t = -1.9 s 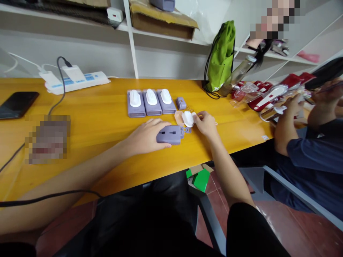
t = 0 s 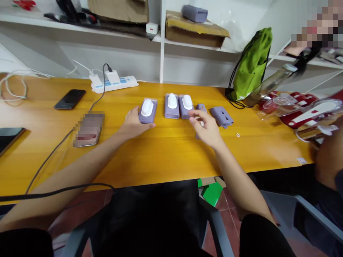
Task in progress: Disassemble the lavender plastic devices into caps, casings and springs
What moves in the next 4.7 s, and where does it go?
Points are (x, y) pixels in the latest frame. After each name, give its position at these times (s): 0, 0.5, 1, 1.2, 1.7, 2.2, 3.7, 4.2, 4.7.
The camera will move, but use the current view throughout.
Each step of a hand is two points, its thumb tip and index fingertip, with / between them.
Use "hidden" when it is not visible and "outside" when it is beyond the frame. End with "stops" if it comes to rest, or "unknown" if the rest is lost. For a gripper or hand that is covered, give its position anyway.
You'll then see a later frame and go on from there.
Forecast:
lavender device body: (150, 119) (141, 129) (142, 144) (143, 143) (148, 143) (151, 142) (160, 141) (158, 142) (157, 143)
white oval cap: (151, 114) (145, 126) (144, 142) (146, 141) (153, 140) (189, 126) (218, 139) stops
translucent pink cap: hidden hidden hidden hidden hidden hidden (143, 141) (143, 142) (130, 126)
right hand: (188, 119)/(186, 113) (143, 134)/(142, 122) (137, 147)/(141, 145) (140, 147)/(142, 145) (150, 147)/(151, 139) (184, 127)/(188, 129) (167, 153)/(166, 129) (160, 155)/(159, 134) (159, 156)/(160, 131)

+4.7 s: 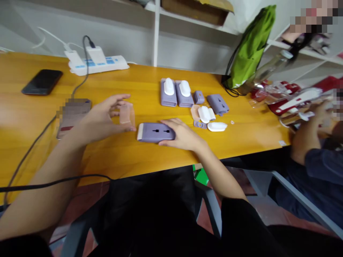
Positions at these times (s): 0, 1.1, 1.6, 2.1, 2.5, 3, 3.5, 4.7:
lavender device body: (158, 133) (157, 134) (157, 134) (152, 127) (152, 129) (153, 130) (152, 129) (158, 121)
translucent pink cap: (127, 115) (205, 133) stops
white roller head: (140, 132) hidden hidden hidden hidden hidden hidden (135, 121)
left hand: (138, 128)/(131, 100) (151, 145)/(152, 123) (160, 147)/(160, 122) (153, 138)/(153, 116) (152, 138)/(154, 117) (152, 138)/(155, 118) (152, 137)/(154, 118) (156, 135)/(145, 101)
right hand: (160, 145)/(159, 120) (206, 137)/(210, 128) (165, 147)/(162, 123) (168, 128)/(167, 121) (162, 129)/(162, 119) (164, 131)/(165, 119) (162, 132)/(167, 119) (170, 119)/(172, 114)

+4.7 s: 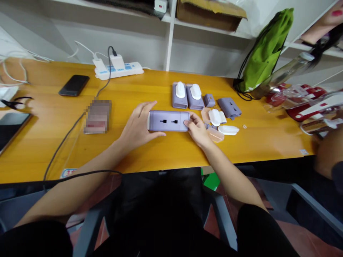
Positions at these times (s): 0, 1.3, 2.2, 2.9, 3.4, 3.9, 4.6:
lavender device body: (169, 121) (167, 124) (164, 118) (169, 122) (168, 124) (162, 113) (159, 117)
white roller head: (148, 121) hidden hidden (148, 120) (146, 123) (140, 114) (136, 107)
left hand: (167, 135)/(159, 102) (159, 132)/(158, 113) (158, 129)/(152, 106) (151, 138)/(148, 113) (139, 145)/(134, 131) (152, 125)/(149, 101) (145, 119)/(138, 94)
right hand: (181, 120)/(183, 115) (178, 128)/(182, 115) (197, 119)/(196, 122) (179, 121)/(180, 115) (178, 122)/(179, 114) (175, 116)/(175, 100) (173, 129)/(175, 121)

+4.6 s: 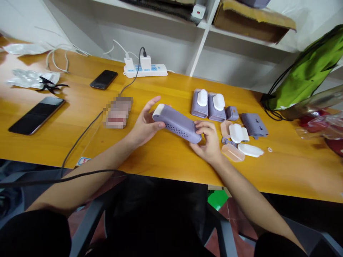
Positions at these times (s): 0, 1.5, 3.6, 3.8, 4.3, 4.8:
lavender device body: (178, 124) (166, 131) (214, 122) (200, 114) (185, 119) (176, 123)
white roller head: (158, 111) (171, 117) hidden hidden hidden hidden
left hand: (166, 125)/(162, 98) (174, 122)/(174, 117) (199, 102)/(201, 108) (192, 140)/(187, 104) (175, 133)/(181, 108) (167, 129)/(171, 112)
right hand: (190, 139)/(194, 132) (169, 132)/(173, 121) (205, 125)/(231, 94) (199, 118)/(216, 93) (202, 116)/(202, 123) (196, 131)/(193, 131)

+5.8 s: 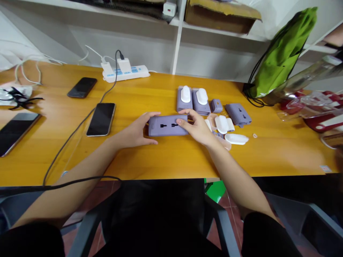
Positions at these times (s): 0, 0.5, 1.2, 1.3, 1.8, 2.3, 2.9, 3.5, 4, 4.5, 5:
lavender device body: (168, 126) (168, 125) (170, 123) (171, 122) (167, 124) (170, 123) (170, 123) (173, 118) (161, 124) (159, 133) (165, 137)
left hand: (157, 143)/(160, 114) (153, 124)/(154, 114) (156, 125)/(155, 111) (157, 126)/(157, 114) (157, 125)/(157, 118) (159, 124)/(159, 114) (158, 126)/(155, 113) (158, 126)/(152, 107) (156, 118)/(160, 118) (160, 130)/(164, 127) (162, 142)/(164, 137)
right hand: (175, 120)/(178, 113) (176, 122)/(180, 116) (178, 120)/(182, 112) (178, 120)/(182, 112) (176, 122)/(181, 114) (179, 122)/(182, 114) (180, 122)/(183, 113) (185, 116)/(188, 111) (173, 127)/(174, 116) (172, 134)/(175, 128) (173, 146)/(171, 135)

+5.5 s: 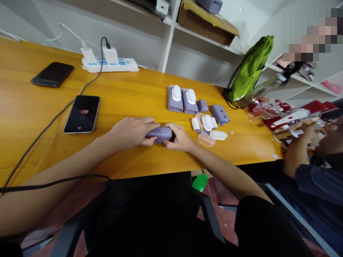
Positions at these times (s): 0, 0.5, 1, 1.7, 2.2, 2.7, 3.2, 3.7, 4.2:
lavender device body: (156, 133) (156, 134) (157, 134) (152, 133) (154, 125) (158, 126) (168, 123) (218, 165) hidden
left hand: (153, 138)/(158, 130) (153, 138)/(157, 129) (153, 138)/(157, 128) (153, 140)/(156, 121) (149, 132)/(146, 121) (151, 130)/(148, 117) (160, 125)/(157, 120) (203, 163)/(202, 150) (203, 177)/(205, 154)
right hand: (163, 143)/(162, 131) (163, 142)/(162, 130) (163, 142)/(161, 131) (164, 142)/(163, 130) (167, 133)/(170, 125) (171, 130)/(173, 124) (183, 140)/(181, 123) unknown

